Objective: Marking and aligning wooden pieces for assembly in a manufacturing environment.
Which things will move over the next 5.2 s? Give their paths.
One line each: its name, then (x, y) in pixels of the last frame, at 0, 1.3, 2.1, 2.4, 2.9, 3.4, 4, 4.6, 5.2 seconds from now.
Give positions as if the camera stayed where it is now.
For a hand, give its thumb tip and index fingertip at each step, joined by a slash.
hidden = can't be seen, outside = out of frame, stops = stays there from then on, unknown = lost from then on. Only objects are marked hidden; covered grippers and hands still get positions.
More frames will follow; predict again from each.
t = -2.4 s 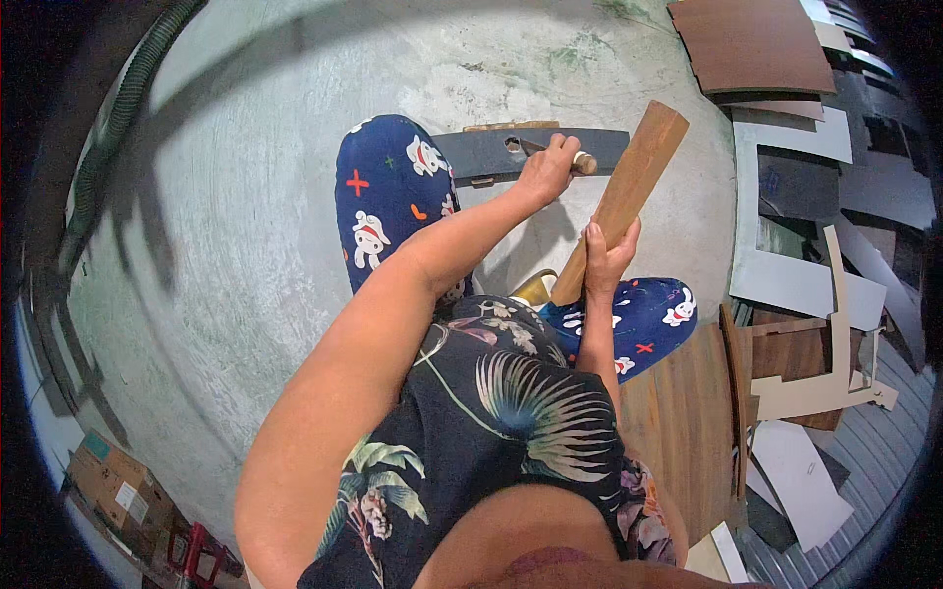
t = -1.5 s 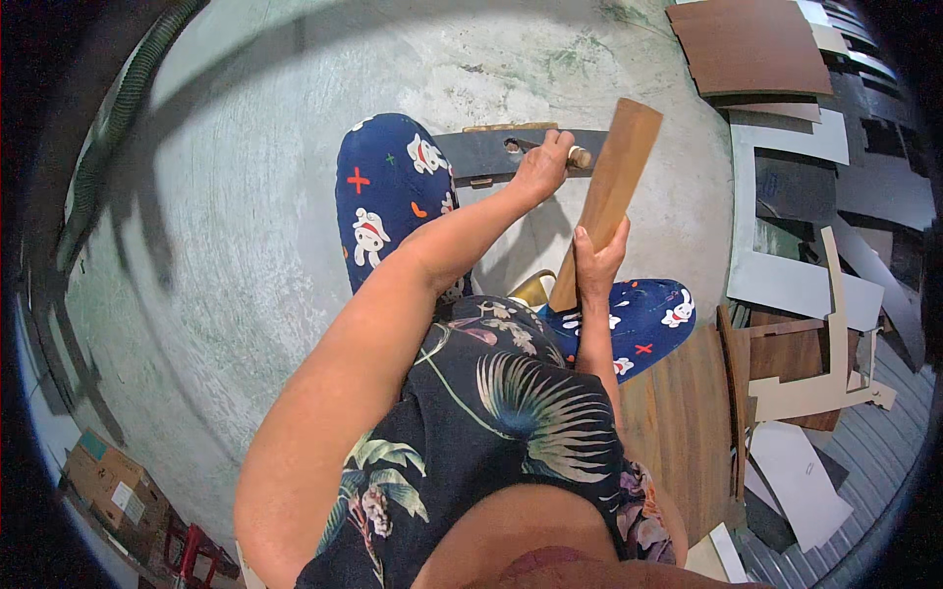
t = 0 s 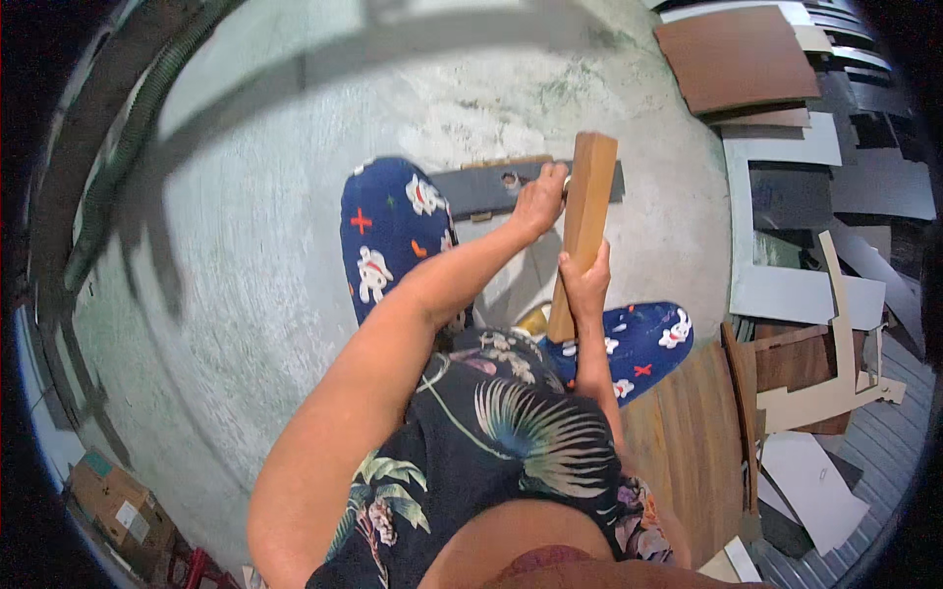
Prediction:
wooden-handled chisel: (548, 183) (526, 174) (530, 184) (533, 186) (532, 184) stops
left hand: (562, 192)/(562, 177) (540, 180)/(528, 167) (540, 193)/(536, 176) (541, 193)/(537, 177) (542, 191)/(537, 176) stops
right hand: (565, 254)/(593, 232) (602, 223)/(573, 220) (598, 226)/(570, 222) (596, 228)/(568, 224) (595, 227)/(567, 224) stops

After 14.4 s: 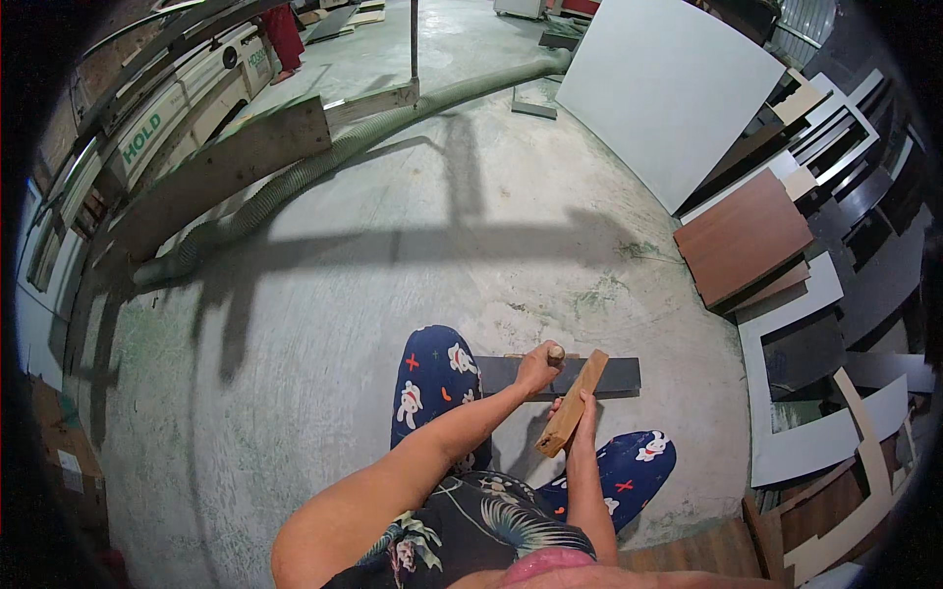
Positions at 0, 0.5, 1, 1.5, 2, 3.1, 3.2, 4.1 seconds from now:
long wooden mallet block: (573, 402) (573, 402) (572, 402) (573, 399) (579, 405) (573, 405) (572, 405) (573, 376)
wooden-handled chisel: (554, 356) (555, 355) (549, 351) (530, 334) (529, 332) (542, 358) stops
left hand: (562, 365)/(556, 352) (561, 365)/(556, 351) (554, 362)/(549, 343) (547, 341)/(540, 331) (534, 333)/(529, 326) (541, 363)/(549, 348) stops
right hand: (586, 390)/(568, 394) (586, 390)/(568, 394) (586, 390)/(569, 394) (591, 391)/(573, 395) (590, 392)/(573, 395) (586, 391)/(569, 394) (587, 392)/(570, 395) (552, 401)/(577, 382)

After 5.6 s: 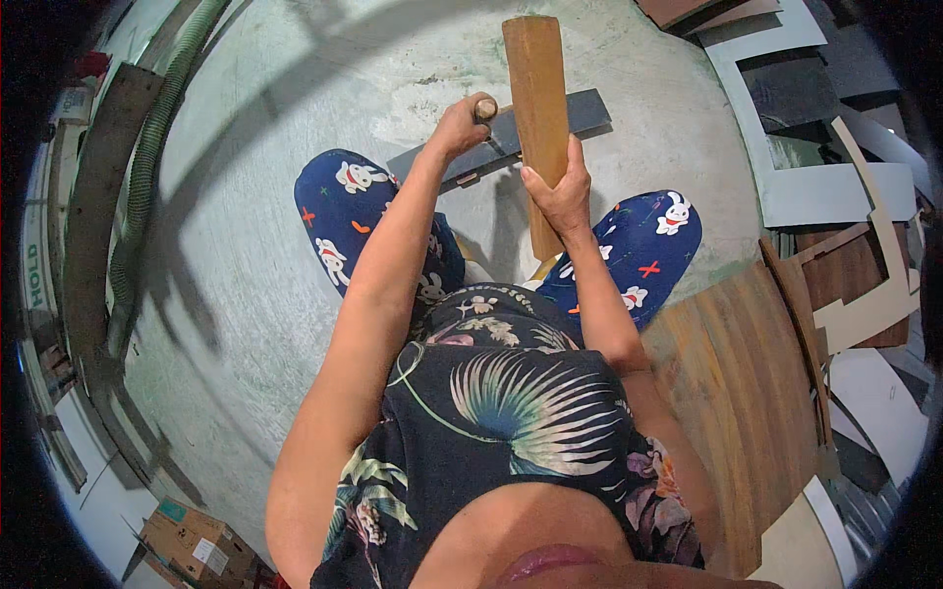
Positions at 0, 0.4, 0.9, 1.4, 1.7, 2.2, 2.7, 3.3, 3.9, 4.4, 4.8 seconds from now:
long wooden mallet block: (542, 133) (539, 132) (538, 131) (537, 133) (537, 133) (522, 151) (549, 139) (537, 140) (539, 134) (526, 146) (526, 147)
right hand: (523, 169)/(550, 137) (521, 170)/(550, 136) (520, 169)/(550, 136) (519, 170)/(549, 132) (519, 170)/(549, 133) (514, 180)/(534, 146) (532, 169)/(557, 140) (523, 174)/(549, 138) (523, 169)/(548, 136) (518, 171)/(537, 142) (517, 166)/(540, 141)

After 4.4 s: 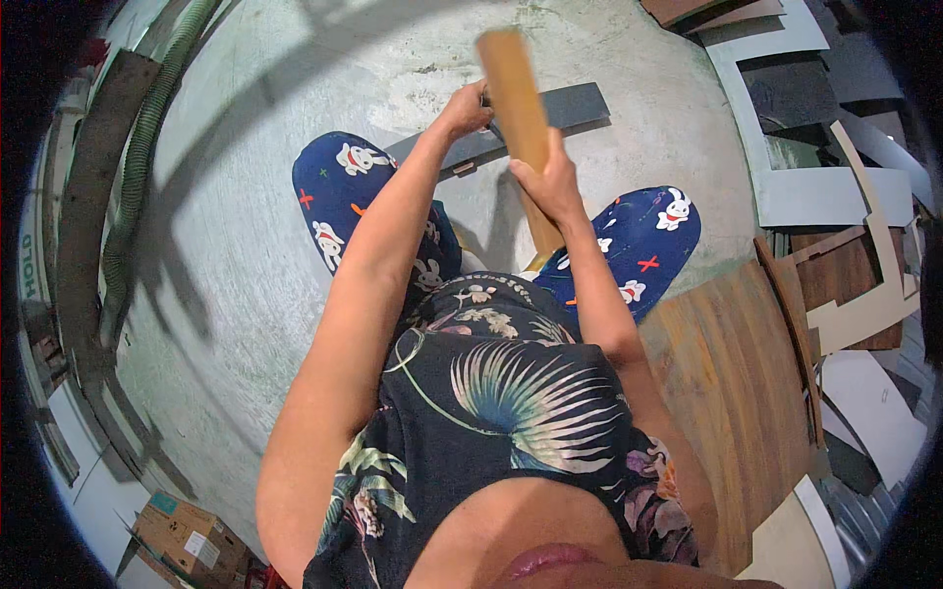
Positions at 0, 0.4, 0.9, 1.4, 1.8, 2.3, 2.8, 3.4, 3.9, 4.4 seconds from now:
long wooden mallet block: (525, 135) (524, 137) (523, 137) (536, 129) (550, 125) (546, 126) (542, 126) (542, 126) (541, 125) (523, 143)
wooden-handled chisel: (486, 106) (486, 106) (488, 109) (484, 109) (477, 88) (486, 102) stops
left hand: (494, 116)/(500, 93) (491, 111)/(499, 93) (489, 121)/(503, 105) (497, 115)/(493, 100) (494, 98)/(483, 79) (493, 109)/(487, 90) (493, 107)/(482, 85) (494, 107)/(482, 90) stops
right hand: (515, 160)/(536, 132) (515, 156)/(538, 131) (512, 155)/(534, 135) (522, 151)/(541, 134) (534, 148)/(556, 129) (529, 150)/(551, 130) (524, 150)/(548, 130) (526, 151)/(549, 130) (524, 152)/(548, 127) (511, 162)/(532, 140)

